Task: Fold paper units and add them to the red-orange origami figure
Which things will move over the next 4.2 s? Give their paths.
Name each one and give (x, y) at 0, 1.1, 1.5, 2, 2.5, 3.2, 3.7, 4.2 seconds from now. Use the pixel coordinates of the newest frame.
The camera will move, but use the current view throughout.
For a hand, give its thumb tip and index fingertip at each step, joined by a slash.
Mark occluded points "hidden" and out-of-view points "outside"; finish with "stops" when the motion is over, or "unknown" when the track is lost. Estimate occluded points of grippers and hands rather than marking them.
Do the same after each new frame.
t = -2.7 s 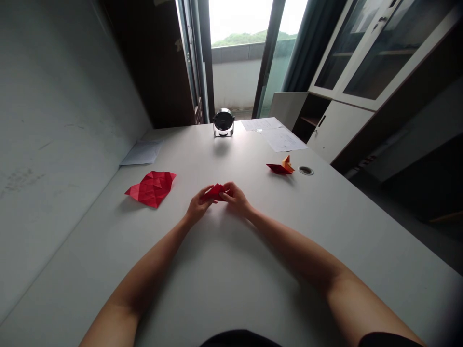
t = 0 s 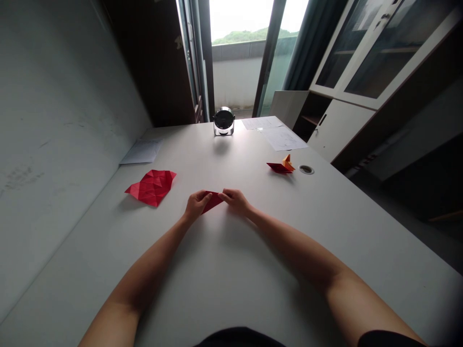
folded red origami paper: (212, 200) (216, 200) (218, 200) (222, 198) (222, 203) (218, 199) (220, 204) (218, 200)
right hand: (220, 195)/(229, 201) (218, 199)/(217, 201) (221, 201)/(219, 201) (223, 200)/(222, 197) (222, 199)/(219, 199) (220, 193)/(220, 194) (219, 195)/(220, 199) (222, 191)/(224, 197)

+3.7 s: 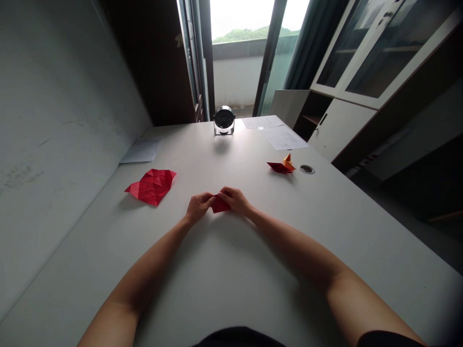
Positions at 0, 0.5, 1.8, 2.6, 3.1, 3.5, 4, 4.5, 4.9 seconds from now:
folded red origami paper: (220, 203) (218, 200) (221, 203) (214, 195) (214, 193) (215, 196) (219, 201) (222, 203) (223, 203)
left hand: (216, 199)/(216, 200) (212, 195)/(214, 197) (215, 198)/(216, 201) (210, 192)/(212, 194) (206, 189)/(208, 192) (209, 192)/(211, 194) (212, 194)/(215, 197) (216, 198)/(218, 199) (218, 200)/(218, 199)

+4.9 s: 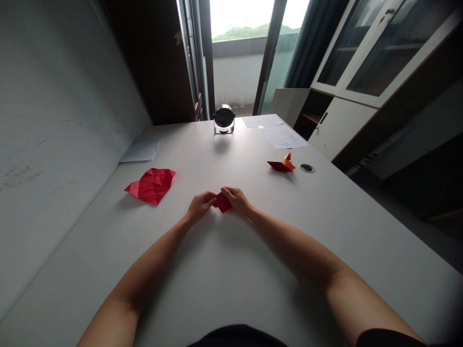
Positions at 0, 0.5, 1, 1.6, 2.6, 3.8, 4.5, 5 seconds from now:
folded red origami paper: (223, 201) (220, 196) (219, 189) (220, 189) (222, 192) (217, 187) (219, 196) (223, 203)
left hand: (217, 199)/(218, 198) (213, 195)/(214, 194) (212, 193)/(213, 194) (213, 195)/(213, 196) (215, 196)/(216, 198) (208, 190)/(208, 194) (213, 195)/(213, 199) (216, 199)/(214, 204)
right hand: (222, 189)/(224, 199) (218, 197)/(215, 196) (219, 195)/(218, 196) (219, 195)/(218, 199) (219, 194)/(220, 199) (218, 199)/(218, 199) (221, 194)/(221, 194) (222, 190)/(227, 198)

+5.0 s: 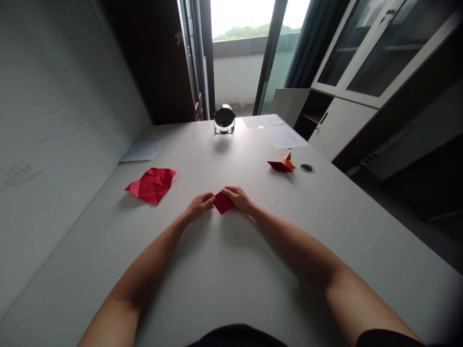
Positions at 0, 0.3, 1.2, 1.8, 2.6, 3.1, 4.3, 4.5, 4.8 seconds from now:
folded red origami paper: (223, 202) (223, 202) (219, 195) (215, 193) (217, 194) (216, 194) (216, 198) stops
left hand: (216, 198)/(214, 204) (216, 199)/(213, 204) (213, 194)/(213, 197) (209, 191)/(211, 192) (216, 198)/(217, 186) (214, 196)/(216, 186) (213, 194)/(214, 198) (215, 196)/(215, 199) (212, 192)/(211, 200)
right hand: (222, 190)/(227, 198) (223, 190)/(225, 196) (219, 196)/(218, 196) (222, 192)/(218, 194) (219, 194)/(223, 198) (221, 191)/(224, 192) (220, 193)/(229, 199) (220, 193)/(229, 200) (222, 190)/(226, 201)

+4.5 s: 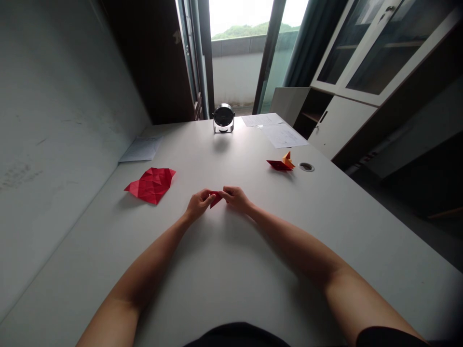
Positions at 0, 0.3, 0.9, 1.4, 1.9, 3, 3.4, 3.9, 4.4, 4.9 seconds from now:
left hand: (215, 195)/(215, 198) (211, 191)/(211, 199) (213, 191)/(211, 201) (211, 191)/(213, 197) (211, 191)/(212, 195) (213, 193)/(216, 196) (213, 193)/(216, 196) (212, 194)/(215, 196) (214, 193)/(215, 196) (217, 196)/(216, 187)
right hand: (220, 192)/(228, 199) (221, 189)/(226, 200) (221, 188)/(225, 198) (217, 195)/(217, 200) (217, 197)/(220, 202) (219, 193)/(221, 201) (219, 194)/(221, 202) (219, 194)/(221, 202) (220, 194)/(221, 197) (220, 193)/(222, 192)

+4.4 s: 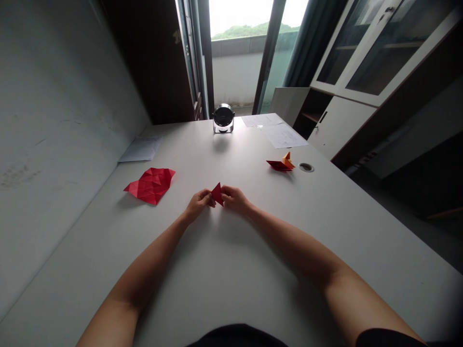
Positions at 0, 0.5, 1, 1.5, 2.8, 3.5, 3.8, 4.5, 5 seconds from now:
left hand: (213, 194)/(215, 196) (216, 197)/(216, 188) (213, 196)/(216, 192) (213, 195)/(209, 188) (211, 196)/(212, 196) (210, 195)/(211, 196) (205, 190)/(205, 190) (205, 191)/(205, 191) (198, 187)/(197, 187)

